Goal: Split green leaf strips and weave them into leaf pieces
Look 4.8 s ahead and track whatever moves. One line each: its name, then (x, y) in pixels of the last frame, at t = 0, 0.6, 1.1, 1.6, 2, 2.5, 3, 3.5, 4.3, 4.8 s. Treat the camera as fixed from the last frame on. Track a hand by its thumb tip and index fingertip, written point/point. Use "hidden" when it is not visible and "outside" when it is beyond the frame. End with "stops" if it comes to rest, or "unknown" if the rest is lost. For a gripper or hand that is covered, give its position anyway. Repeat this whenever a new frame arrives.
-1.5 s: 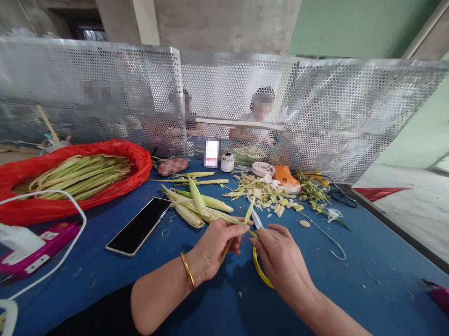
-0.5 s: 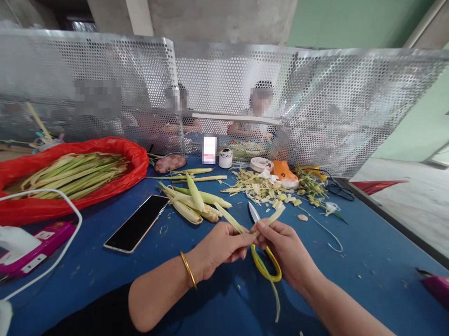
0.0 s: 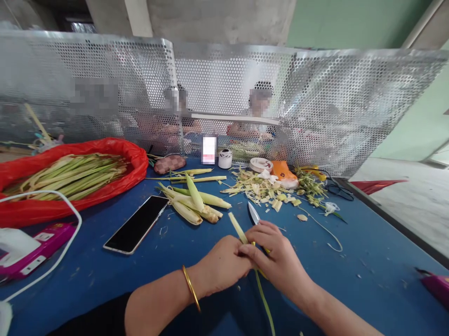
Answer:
woven green leaf strips: (249, 250) (250, 244) (232, 215) (231, 214) (232, 221) stops
left hand: (259, 264)/(246, 273) (259, 246)/(250, 265) (237, 207)/(242, 216) (236, 206)/(240, 215) (239, 211)/(241, 221) (241, 213)/(242, 223) (234, 211)/(240, 218) (235, 212)/(241, 220) (229, 212)/(240, 218) (237, 214)/(243, 219)
right hand: (245, 239)/(245, 249) (256, 231)/(248, 229) (262, 217)/(261, 206) (256, 222)/(255, 214) (255, 222)/(253, 216) (252, 223)/(250, 221) (257, 217)/(257, 218) (260, 214)/(260, 216) (258, 221)/(255, 225) (259, 221)/(254, 223)

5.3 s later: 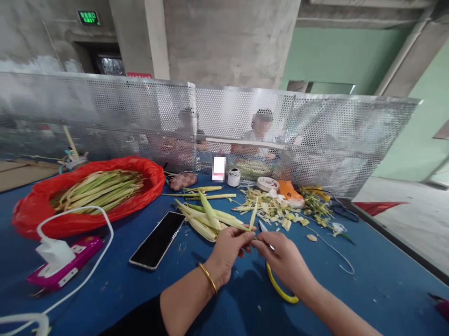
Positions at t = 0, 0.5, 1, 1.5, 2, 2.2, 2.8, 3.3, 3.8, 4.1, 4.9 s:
woven green leaf strips: (251, 234) (257, 243) (269, 264) (268, 256) (263, 236) (268, 231) (260, 245) (258, 249) (256, 244) (254, 240) (256, 243)
left hand: (257, 233)/(256, 231) (262, 237)/(262, 246) (275, 269)/(267, 288) (273, 250)/(272, 272) (268, 241)/(264, 233) (229, 205)/(244, 218) (261, 253)/(262, 261) (264, 238)/(265, 255) (256, 240)/(262, 242) (255, 238)/(259, 238) (256, 241)/(258, 241)
right hand: (255, 240)/(260, 256) (273, 236)/(270, 238) (266, 242)/(268, 255) (274, 234)/(270, 233) (269, 236)/(266, 242) (277, 229)/(274, 237) (270, 238)/(266, 248) (267, 242)/(263, 248) (270, 238)/(265, 246) (282, 236)/(279, 230) (268, 248)/(258, 249)

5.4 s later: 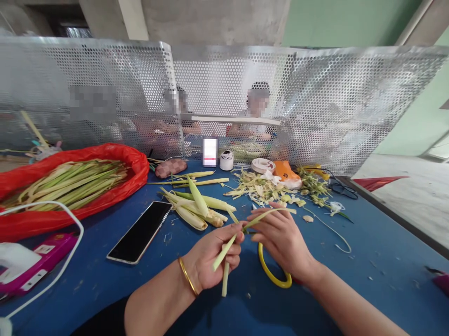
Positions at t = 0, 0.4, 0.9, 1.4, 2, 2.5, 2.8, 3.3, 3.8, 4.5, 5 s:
woven green leaf strips: (240, 230) (241, 231) (245, 238) (249, 239) (251, 245) (255, 257) (247, 250) (233, 230) (240, 243) (241, 237) (236, 231)
left hand: (240, 226)/(243, 226) (242, 226)/(244, 226) (247, 232)/(254, 231) (249, 230)/(259, 233) (260, 240)/(263, 256) (270, 264)/(264, 284) (254, 236)/(255, 255) (235, 218)/(240, 221) (251, 231)/(253, 235) (239, 224)/(248, 229) (237, 222)/(245, 227)
right hand: (256, 231)/(246, 228) (248, 234)/(245, 235) (258, 232)/(247, 236) (249, 234)/(245, 235) (258, 229)/(257, 231) (252, 235)/(263, 250) (253, 255)/(245, 260) (242, 277)/(236, 270) (235, 276)/(227, 278) (245, 234)/(245, 237) (251, 243)/(242, 237)

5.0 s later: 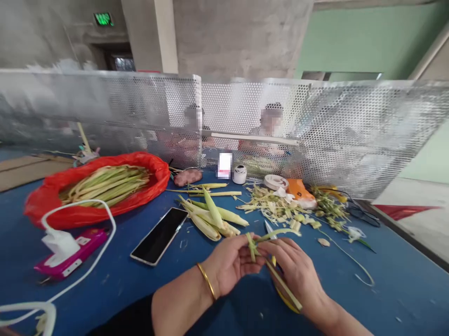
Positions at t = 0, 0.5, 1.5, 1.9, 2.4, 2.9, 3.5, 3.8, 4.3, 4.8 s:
woven green leaf strips: (253, 245) (254, 250) (263, 248) (254, 243) (255, 243) (256, 245) (255, 235) (253, 236) (259, 244) (261, 247)
left hand: (254, 237)/(262, 243) (260, 239)/(264, 247) (270, 257)/(273, 254) (261, 238)/(263, 238) (260, 240)/(261, 238) (262, 241)/(262, 237) (263, 236)/(265, 238) (261, 235)/(261, 242) (267, 244)/(260, 243) (267, 250)/(265, 248)
right hand: (269, 260)/(259, 252) (271, 269)/(256, 263) (266, 247)/(277, 263) (268, 250)/(267, 245) (266, 259)/(260, 260) (281, 243)/(273, 250) (299, 226)/(296, 224) (281, 246)/(273, 240) (281, 240)/(273, 245) (278, 237)/(265, 239)

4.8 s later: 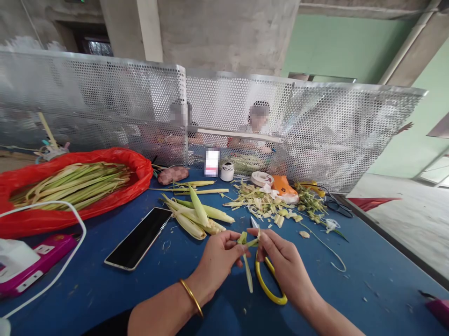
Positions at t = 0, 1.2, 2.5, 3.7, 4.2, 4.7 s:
woven green leaf strips: (244, 243) (245, 243) (247, 255) (261, 270) (260, 281) (249, 257)
left hand: (250, 245)/(248, 243) (250, 244)/(245, 241) (246, 261)/(244, 264) (266, 274)/(260, 278) (272, 293)/(266, 297) (254, 258)/(246, 265)
right hand: (260, 232)/(248, 235) (259, 245)/(251, 246) (251, 246)/(253, 255) (256, 235)/(258, 248) (247, 249)/(250, 258) (255, 237)/(251, 239)

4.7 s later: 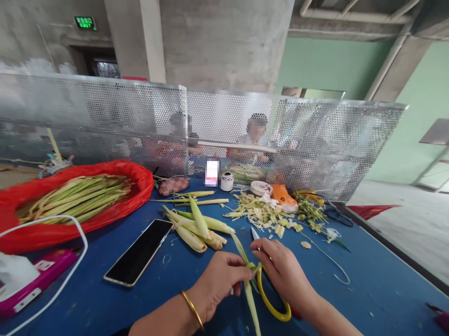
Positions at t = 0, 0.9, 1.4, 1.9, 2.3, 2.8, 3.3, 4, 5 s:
woven green leaf strips: (251, 270) (246, 251) (241, 245) (242, 248) (246, 249) (252, 268) (255, 280) (243, 252) (251, 263)
left hand: (256, 270)/(248, 278) (253, 253)/(248, 259) (249, 248)/(244, 237) (248, 250)/(246, 242) (248, 248)/(249, 248) (255, 276)/(260, 281) (264, 283)/(252, 301) (248, 239)/(250, 258) (257, 254)/(259, 272)
right hand: (257, 249)/(252, 251) (234, 266)/(235, 287) (235, 290)/(238, 306) (252, 262)/(256, 282) (257, 242)/(253, 254) (253, 248)/(258, 263) (249, 262)/(253, 275) (256, 248)/(260, 266) (254, 246)/(257, 262)

